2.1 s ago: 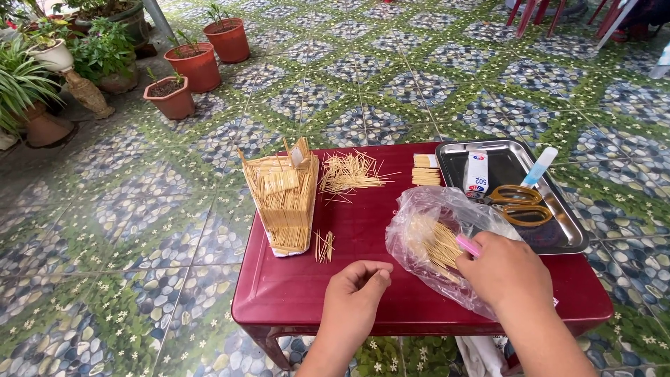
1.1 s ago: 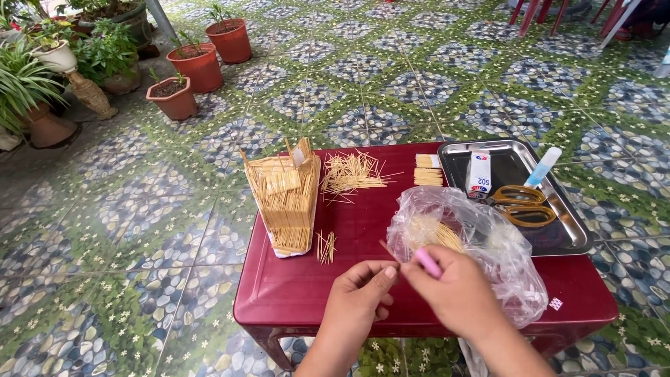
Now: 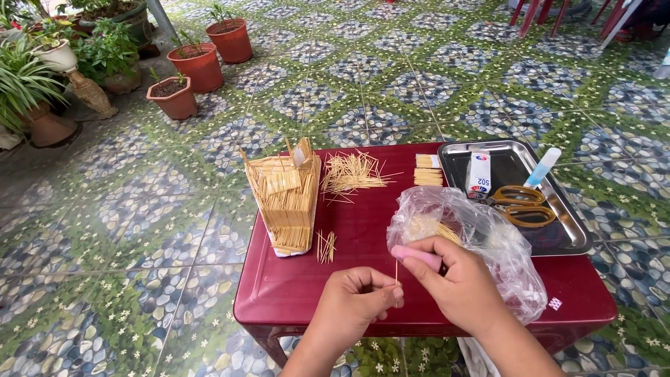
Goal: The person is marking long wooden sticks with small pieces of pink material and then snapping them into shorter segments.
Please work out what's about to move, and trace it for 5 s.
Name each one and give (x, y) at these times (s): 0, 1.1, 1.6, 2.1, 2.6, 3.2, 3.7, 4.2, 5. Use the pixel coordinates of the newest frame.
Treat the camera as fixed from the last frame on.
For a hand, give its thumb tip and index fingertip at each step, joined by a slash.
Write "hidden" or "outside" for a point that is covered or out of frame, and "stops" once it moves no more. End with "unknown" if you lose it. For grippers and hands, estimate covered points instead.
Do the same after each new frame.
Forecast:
small pink tool: (417, 257) (410, 270) (416, 275) (410, 280) (414, 270) (423, 260) (412, 275) (429, 249) (410, 282)
thin wooden stick: (397, 283) (392, 285) (386, 277) (380, 269) (397, 290) (392, 286) (391, 286) (393, 281) (389, 278)
left hand: (402, 290)/(400, 291) (392, 284)/(398, 294) (387, 281)/(387, 287) (385, 271)/(386, 281) (397, 297)/(400, 300) (395, 287)/(400, 292) (395, 283)/(398, 293) (396, 282)/(399, 285) (390, 282)/(392, 285)
right hand: (403, 260)/(399, 252) (397, 274)/(394, 272) (403, 279)/(392, 281) (396, 281)/(394, 282) (400, 273)/(403, 272) (410, 261)/(413, 259) (400, 279)/(399, 276) (420, 257)/(423, 245) (393, 310)/(387, 254)

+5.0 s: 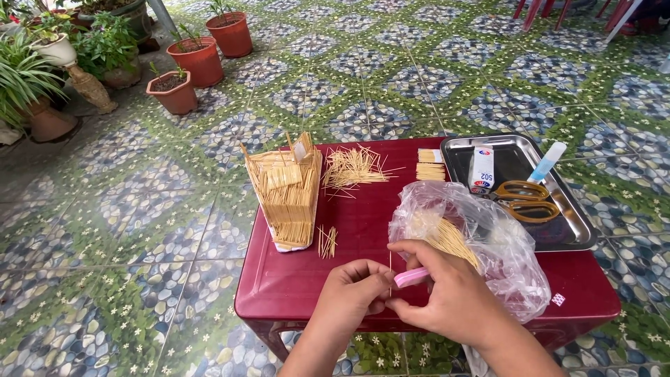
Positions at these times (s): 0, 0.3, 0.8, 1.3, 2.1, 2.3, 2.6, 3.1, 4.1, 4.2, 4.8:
small pink tool: (411, 278) (412, 277) (411, 278) (416, 272) (438, 243) (444, 255) (455, 258) (468, 253) (404, 261) (400, 265) (415, 272)
thin wooden stick: hidden hidden hidden hidden hidden hidden hidden hidden (382, 261) (384, 263) (396, 277)
left hand: (391, 278)/(393, 281) (390, 280)/(393, 282) (392, 281)/(394, 281) (383, 278)/(389, 278) (352, 239)/(361, 233) (344, 261)/(355, 258) (355, 267)/(364, 268) (366, 263)/(376, 262) (385, 270)/(387, 274) (388, 274)/(389, 277) (397, 287)/(396, 292)
right hand: (394, 306)/(388, 250) (396, 305)/(390, 254) (397, 305)/(390, 255) (395, 303)/(394, 241) (439, 251)/(433, 239) (450, 260)/(448, 264) (451, 258)/(465, 275) (462, 256)/(474, 260) (407, 263)/(404, 274) (399, 267)/(403, 279) (400, 273)/(402, 284)

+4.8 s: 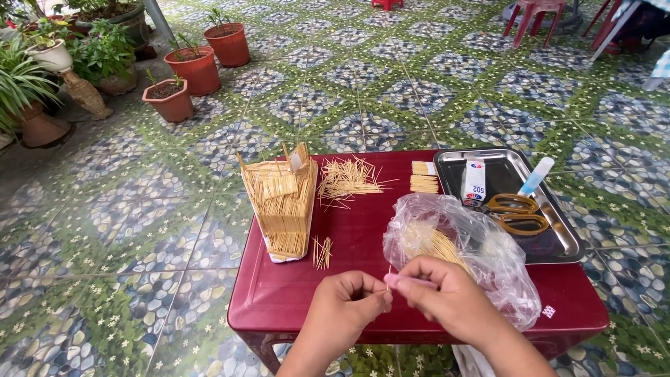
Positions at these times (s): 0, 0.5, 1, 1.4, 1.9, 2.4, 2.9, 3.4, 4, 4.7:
small pink tool: (408, 282) (408, 270) (422, 261) (417, 269) (407, 276) (413, 262) (410, 264) (394, 282) (411, 287) (407, 290)
thin wooden stick: (389, 286) (383, 288) (384, 285) (383, 285) (383, 287) (390, 296) (387, 293) (384, 301) (380, 288) (383, 290)
left hand: (391, 296)/(389, 301) (385, 292)/(387, 303) (382, 293)/(389, 299) (376, 293)/(382, 294) (386, 289)/(386, 297) (393, 298)/(392, 310) (391, 291)/(392, 301) (388, 293)/(393, 303) (379, 288)/(387, 293) (381, 293)/(381, 297)
right hand: (394, 282)/(396, 293) (393, 269)/(396, 284) (407, 260)/(407, 269) (407, 270)/(401, 273) (393, 274)/(398, 287) (400, 263)/(403, 271) (402, 265)/(408, 276) (391, 282)/(393, 294) (388, 312)/(388, 268) (386, 318)/(383, 269)

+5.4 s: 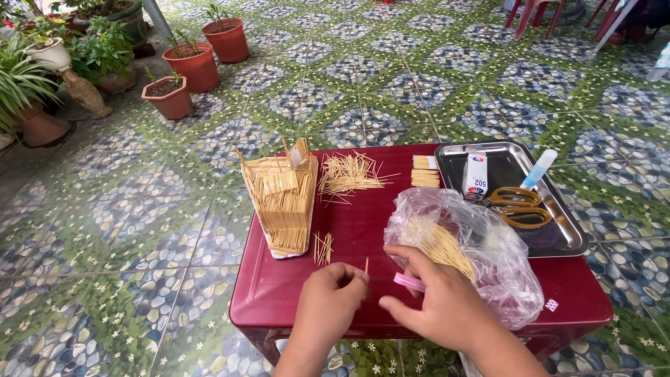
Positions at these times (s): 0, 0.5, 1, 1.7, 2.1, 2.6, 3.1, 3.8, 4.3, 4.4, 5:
small pink tool: (409, 283) (418, 274) (466, 246) (463, 248) (440, 256) (411, 278) (405, 270) (400, 275) (400, 281) (400, 275) (396, 281)
thin wooden stick: hidden hidden hidden hidden hidden (377, 268) (379, 280) (382, 283) stops
left hand: (361, 284)/(369, 286) (316, 264)/(315, 256) (340, 256)/(345, 248) (367, 271)/(376, 269) (378, 270)/(383, 266) (380, 268)/(380, 274) (379, 277)/(384, 276) (387, 285)/(386, 285) (387, 286)/(386, 289) (384, 288)/(386, 289) (391, 289)/(390, 289)
right hand: (384, 304)/(385, 251) (401, 281)/(394, 258) (462, 250)/(460, 243) (457, 250)/(465, 264) (415, 259)/(417, 274) (386, 285)/(391, 291) (397, 278)/(386, 260) (394, 286)/(394, 273) (393, 291)/(392, 278) (398, 280)/(389, 271) (398, 276)/(400, 287)

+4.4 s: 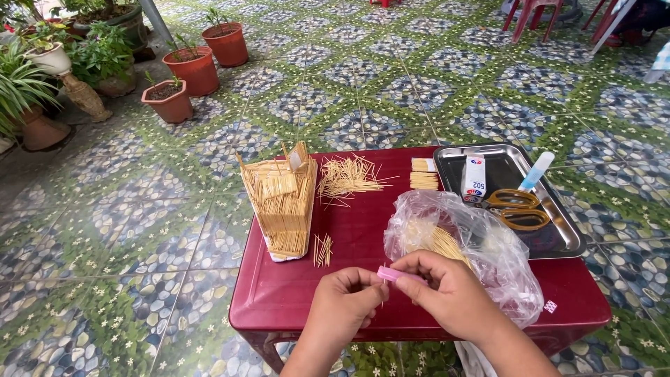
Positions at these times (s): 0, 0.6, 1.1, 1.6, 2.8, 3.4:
small pink tool: (400, 276) (396, 283) (396, 269) (404, 262) (400, 309) (399, 276)
thin wooden stick: (383, 286) (386, 286) (387, 289) (385, 288) (373, 274) (388, 286)
left hand: (384, 290)/(386, 291) (391, 291)/(390, 290) (388, 290)/(389, 293) (387, 288)/(391, 292) (378, 278)/(377, 283) (392, 291)/(395, 295)
right hand: (398, 281)/(389, 273) (398, 277)/(400, 289) (401, 267)/(404, 281) (410, 259)/(410, 271) (398, 303)/(382, 306) (400, 276)/(395, 272)

